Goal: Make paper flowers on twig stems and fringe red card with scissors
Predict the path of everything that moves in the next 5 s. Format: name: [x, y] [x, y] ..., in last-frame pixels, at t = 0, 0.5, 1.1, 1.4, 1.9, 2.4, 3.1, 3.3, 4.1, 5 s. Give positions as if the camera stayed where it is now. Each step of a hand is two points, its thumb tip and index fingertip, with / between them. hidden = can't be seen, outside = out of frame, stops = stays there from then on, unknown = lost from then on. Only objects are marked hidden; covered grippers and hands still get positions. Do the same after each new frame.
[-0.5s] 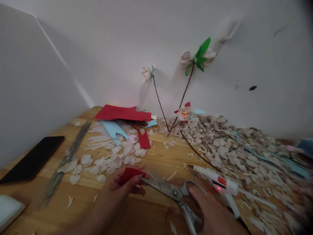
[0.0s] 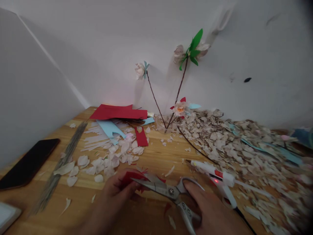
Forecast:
left hand: [143, 181]/[144, 179] [145, 183]/[144, 181] [145, 184]/[145, 183] [146, 184]/[145, 183] [147, 183]/[147, 182] [147, 185]/[147, 185] [144, 185]/[142, 183] stops
right hand: [184, 213]/[178, 197] [184, 214]/[178, 196] [186, 215]/[179, 200] [181, 214]/[179, 205] [184, 212]/[179, 202] [188, 213]/[184, 207] [183, 215]/[175, 193] [182, 221]/[174, 196] [189, 216]/[182, 198] [187, 212]/[179, 195]

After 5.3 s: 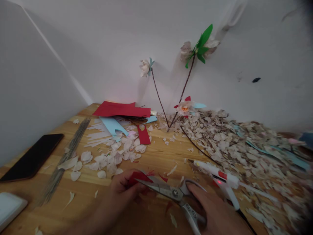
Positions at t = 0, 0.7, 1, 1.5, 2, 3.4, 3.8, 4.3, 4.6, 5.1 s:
left hand: [152, 187]/[149, 184] [152, 186]/[149, 187] [151, 185]/[150, 184] [151, 185]/[150, 187] [153, 187]/[148, 188] [153, 188]/[152, 189] [154, 188]/[152, 188] [154, 186]/[150, 189] [154, 187]/[151, 191] [154, 189]/[153, 189]
right hand: [186, 216]/[181, 190] [189, 218]/[180, 197] [192, 217]/[184, 204] [192, 213]/[188, 205] [191, 215]/[183, 198] [188, 212]/[184, 195] [188, 213]/[183, 196] [189, 217]/[183, 201] [191, 214]/[186, 201] [197, 215]/[189, 204]

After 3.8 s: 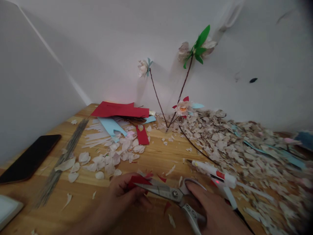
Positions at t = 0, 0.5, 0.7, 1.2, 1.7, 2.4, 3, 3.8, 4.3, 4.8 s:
right hand: [186, 214]/[181, 197] [187, 217]/[182, 201] [189, 214]/[184, 201] [195, 215]/[187, 204] unknown

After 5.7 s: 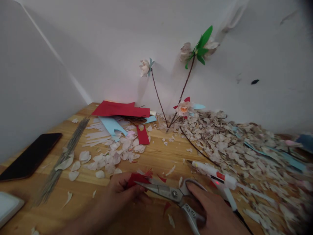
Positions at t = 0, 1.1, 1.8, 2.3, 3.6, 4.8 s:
left hand: [149, 186]/[149, 186] [149, 186]/[149, 187] [150, 190]/[150, 192] [149, 186]/[149, 187] [151, 188]/[151, 188] [152, 188]/[154, 189]
right hand: [189, 213]/[182, 195] [192, 216]/[185, 203] [198, 217]/[192, 208] [189, 213]/[183, 198] [191, 215]/[185, 202] [189, 212]/[185, 200]

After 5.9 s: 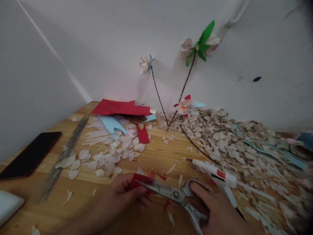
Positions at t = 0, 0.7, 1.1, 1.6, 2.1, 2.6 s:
left hand: [150, 188]/[152, 187] [151, 187]/[152, 187] [152, 189]/[153, 186] [153, 190]/[155, 194] [152, 188]/[153, 193] [151, 186]/[154, 186]
right hand: [195, 213]/[189, 203] [188, 213]/[181, 199] [192, 214]/[182, 193] [187, 220]/[180, 185] [187, 215]/[182, 194] [188, 213]/[185, 201]

